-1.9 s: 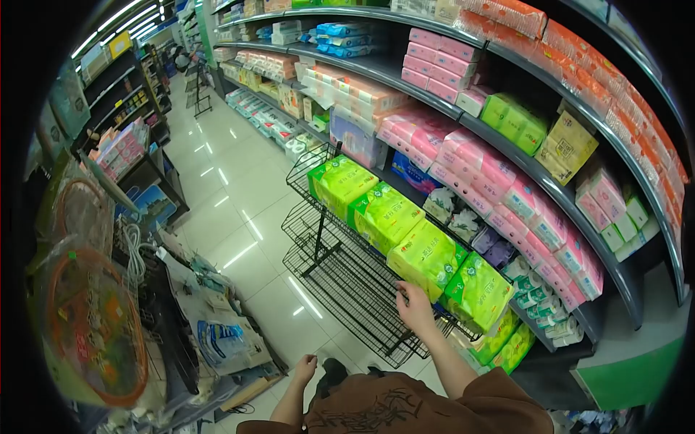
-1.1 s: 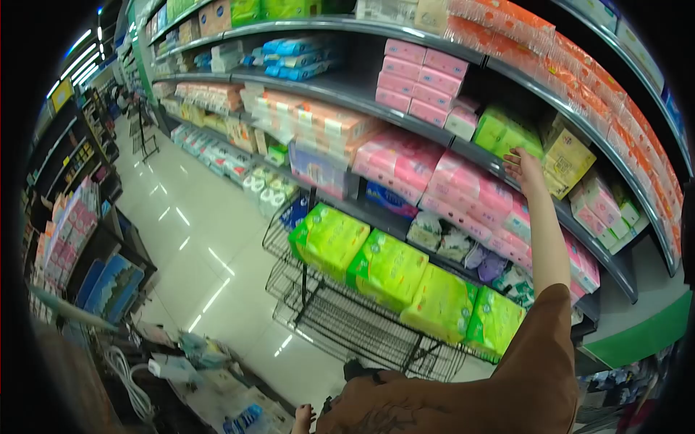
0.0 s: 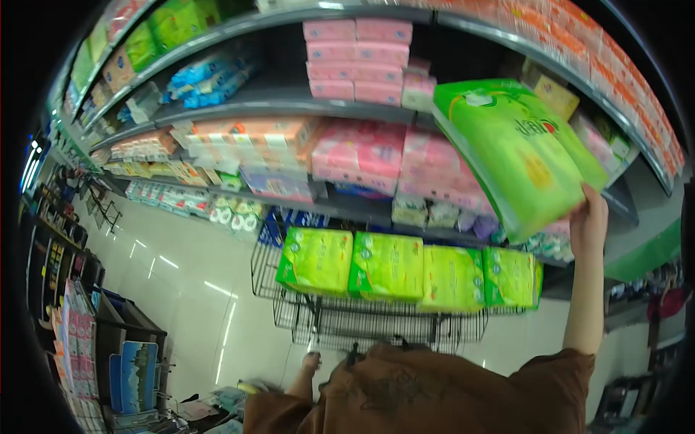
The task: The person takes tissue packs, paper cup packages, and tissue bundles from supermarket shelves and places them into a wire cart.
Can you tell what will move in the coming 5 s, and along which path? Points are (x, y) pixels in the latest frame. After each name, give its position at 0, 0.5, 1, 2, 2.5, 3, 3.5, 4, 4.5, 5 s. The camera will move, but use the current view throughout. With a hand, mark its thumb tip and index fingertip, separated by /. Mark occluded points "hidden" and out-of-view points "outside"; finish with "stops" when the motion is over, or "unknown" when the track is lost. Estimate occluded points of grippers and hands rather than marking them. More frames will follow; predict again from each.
black wire cart: (380, 304) (380, 304) (380, 304) (380, 304) (355, 290) (358, 283) (360, 304) (334, 310) (298, 303) (258, 278)
large green tissue six-pack: (516, 154) (460, 274) (456, 260) (377, 303) (364, 271) (340, 231) (304, 235) (231, 262) (191, 259) (149, 253)
lime green tissue three-pack: (316, 260) (316, 260) (316, 260) (316, 260) (318, 256) (321, 247) (305, 261) (253, 261) (227, 248) (191, 234)
lime green tissue three-pack: (387, 267) (387, 267) (387, 267) (387, 267) (405, 253) (402, 249) (381, 267) (326, 281) (284, 277) (228, 265)
left hand: (319, 354)/(320, 354) (374, 316)/(375, 301) (384, 330)/(378, 310) (266, 381)/(266, 380) (236, 363)/(237, 361) (203, 349)/(206, 352) (176, 301)/(180, 303) (155, 308)/(159, 311) (143, 294)/(146, 296) (127, 284)/(130, 286)
right hand: (585, 189)/(574, 192) (512, 283)/(503, 290) (439, 264)/(454, 236) (298, 260)/(301, 239) (254, 255)/(267, 240) (261, 237)/(263, 244) (246, 236)/(251, 248) (207, 240)/(216, 230) (192, 228)/(201, 213) (167, 213)/(176, 202)

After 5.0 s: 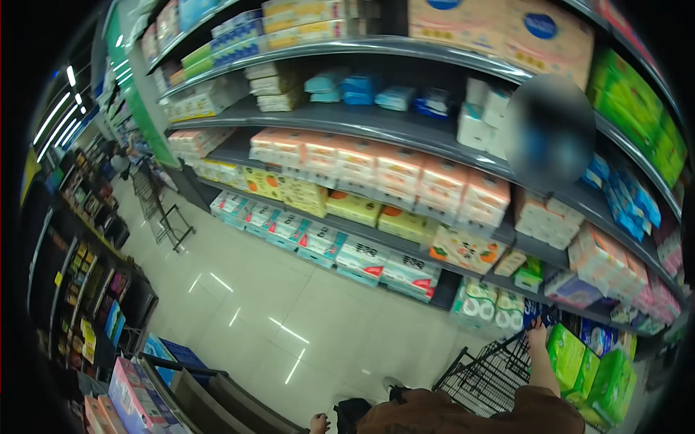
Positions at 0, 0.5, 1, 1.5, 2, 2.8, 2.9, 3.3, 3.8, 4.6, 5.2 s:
black wire cart: (510, 374) (472, 346) (416, 339) (377, 337) (315, 316) (257, 279) (257, 279) (264, 276) (277, 277) (264, 263) (258, 262)
large green tissue six-pack: (611, 388) (570, 371) (501, 372) (404, 375) (274, 314) (228, 278) (231, 278) (256, 275) (295, 272) (268, 240) (222, 250)
lime green tissue three-pack: (565, 356) (510, 336) (448, 313) (379, 289) (273, 245) (222, 209) (221, 209) (224, 206) (221, 203) (208, 195) (209, 197)
lime green tissue three-pack: (585, 375) (541, 359) (484, 347) (411, 338) (292, 289) (238, 249) (238, 248) (245, 241) (248, 231) (229, 216) (219, 209)
lime green tissue three-pack: hidden hidden hidden hidden hidden hidden hidden hidden (253, 282) (222, 239) (206, 232)
left hand: (324, 414)/(324, 413) (261, 383)/(264, 383) (224, 367)/(228, 370) (192, 301)/(196, 304) (184, 263)/(187, 265) (221, 187)/(224, 186) (221, 189)/(223, 187) (221, 193)/(224, 189) (217, 193)/(220, 190) (215, 194)/(217, 192) (216, 194)/(218, 196)
right hand: (529, 332)/(537, 317) (466, 303)/(476, 295) (406, 264)/(412, 265) (348, 243)/(360, 239) (266, 209)/(279, 206) (223, 309)/(239, 305) (226, 302)/(241, 297) (241, 296)/(255, 290) (270, 306)/(288, 305) (225, 236)/(225, 239) (190, 261)/(207, 265)

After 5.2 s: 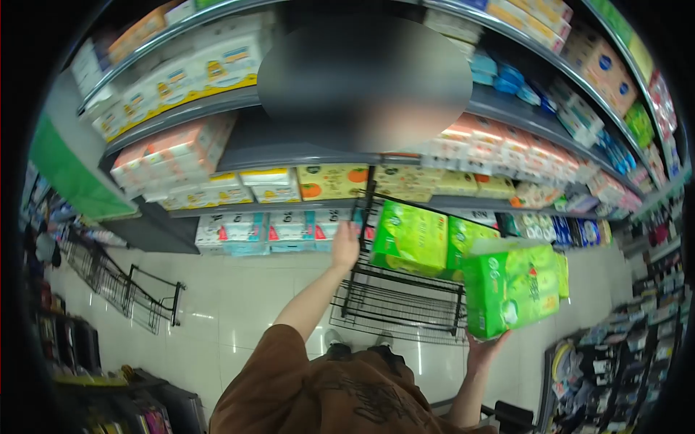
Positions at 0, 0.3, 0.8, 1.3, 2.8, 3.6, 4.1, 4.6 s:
black wire cart: (418, 282) (431, 269) stops
large green tissue six-pack: (513, 289) (504, 292) (316, 265) (242, 135) stops
lime green tissue three-pack: (410, 238) (401, 240) (401, 240) (401, 240) (430, 230) (297, 275) (175, 310) (159, 276)
lime green tissue three-pack: (470, 247) (462, 253) (462, 253) (462, 253) (483, 244) (387, 253) (224, 299) (210, 269)
left hand: (352, 226)/(350, 227) (315, 293)/(316, 289) (290, 365)/(290, 368) (299, 417)/(299, 417) (406, 230)/(392, 233) (280, 297)/(279, 283) (198, 335)/(183, 321) (181, 308)/(170, 292)
right hand: (509, 329)/(499, 317) (497, 330)/(491, 318) (353, 312)/(343, 298) (232, 209)/(234, 204) (479, 266)/(463, 275) (408, 302)/(394, 304) (249, 319)/(253, 313) (235, 281)/(237, 268)

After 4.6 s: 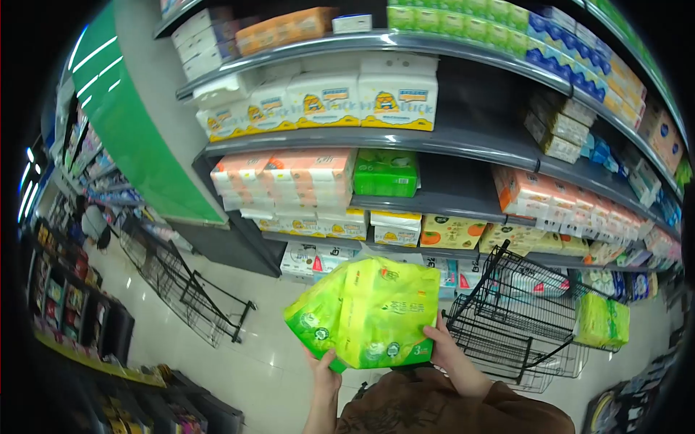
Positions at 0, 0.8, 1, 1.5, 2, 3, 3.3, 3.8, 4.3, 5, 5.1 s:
lime green tissue three-pack: (318, 315) (416, 245) (425, 238) (456, 227) (474, 167) (516, 114) stops
lime green tissue three-pack: (388, 312) (470, 117) (467, 114) (466, 103) stops
left hand: (336, 350)/(312, 330) (388, 274)/(384, 264) (400, 265)/(392, 252) (432, 246)/(421, 225) (450, 190)/(444, 180) (464, 195)/(472, 187) (418, 252)/(424, 243) (409, 280)/(414, 270) (317, 413)/(313, 410) (400, 349)/(398, 345) (412, 352)/(410, 348)
right hand: (423, 327)/(415, 313) (491, 115)/(499, 104) (482, 111)/(496, 108) (471, 104)/(482, 96) (517, 241)/(511, 205) (515, 130)/(520, 110) (510, 129)/(521, 109) (481, 126)/(481, 116) (445, 368)/(448, 361) (482, 425)/(481, 422) (485, 429)/(484, 425)

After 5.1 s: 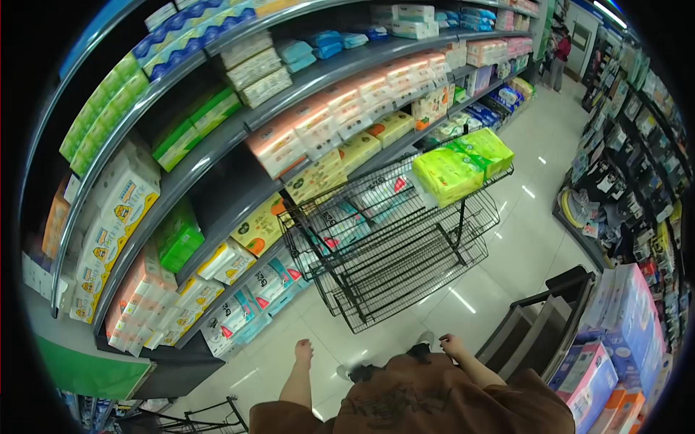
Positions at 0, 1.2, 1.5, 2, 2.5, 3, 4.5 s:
lime green tissue three-pack: (447, 175) (447, 175) (446, 172) (448, 163) (414, 246) (332, 399) (186, 283)
lime green tissue three-pack: (486, 153) (486, 153) (482, 151) (482, 147) (466, 153) hidden (140, 142)
left hand: (310, 342)/(309, 339) (430, 185)/(414, 187) (442, 180)/(426, 187) (450, 168)/(419, 180) (415, 277)/(380, 281) (355, 423)/(337, 418) (179, 307)/(176, 295)
right hand: (443, 342)/(440, 339) (516, 158)/(521, 156) (501, 144)/(498, 149) (502, 154)/(500, 144) (469, 154)/(475, 132) (414, 157)/(420, 125) (145, 151)/(162, 138)

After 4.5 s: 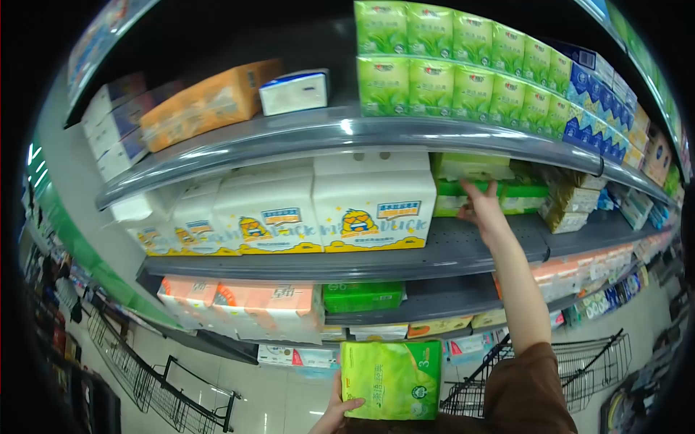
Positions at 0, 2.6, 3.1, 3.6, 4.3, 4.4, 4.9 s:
lime green tissue three-pack: (391, 380) hidden (532, 183) (529, 175) (525, 165) stops

